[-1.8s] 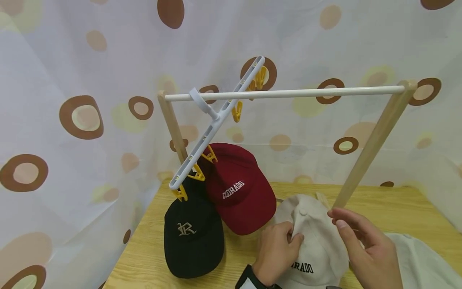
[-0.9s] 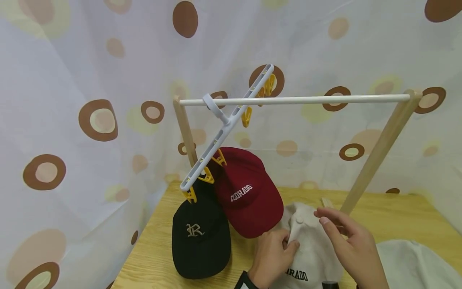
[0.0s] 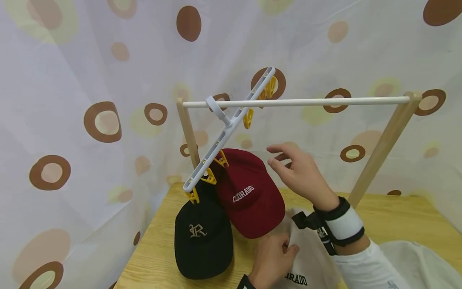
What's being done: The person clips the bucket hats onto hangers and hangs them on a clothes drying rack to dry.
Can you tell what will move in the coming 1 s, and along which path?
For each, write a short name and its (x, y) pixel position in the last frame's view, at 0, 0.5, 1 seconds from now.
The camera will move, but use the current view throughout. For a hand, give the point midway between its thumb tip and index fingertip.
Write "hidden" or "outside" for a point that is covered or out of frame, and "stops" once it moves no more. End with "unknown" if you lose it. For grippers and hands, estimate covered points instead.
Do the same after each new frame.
right hand: (273, 155) (259, 140) (252, 123)

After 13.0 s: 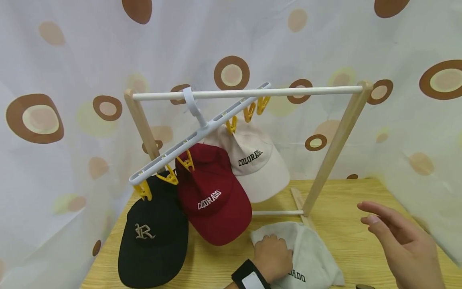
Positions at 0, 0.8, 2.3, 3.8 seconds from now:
light gray COLORADO cap: (300, 257) (301, 268) (309, 256) (289, 255)
left hand: (289, 249) (294, 263) (289, 250) (276, 253)
right hand: (365, 209) (363, 224) (330, 203) (262, 112)

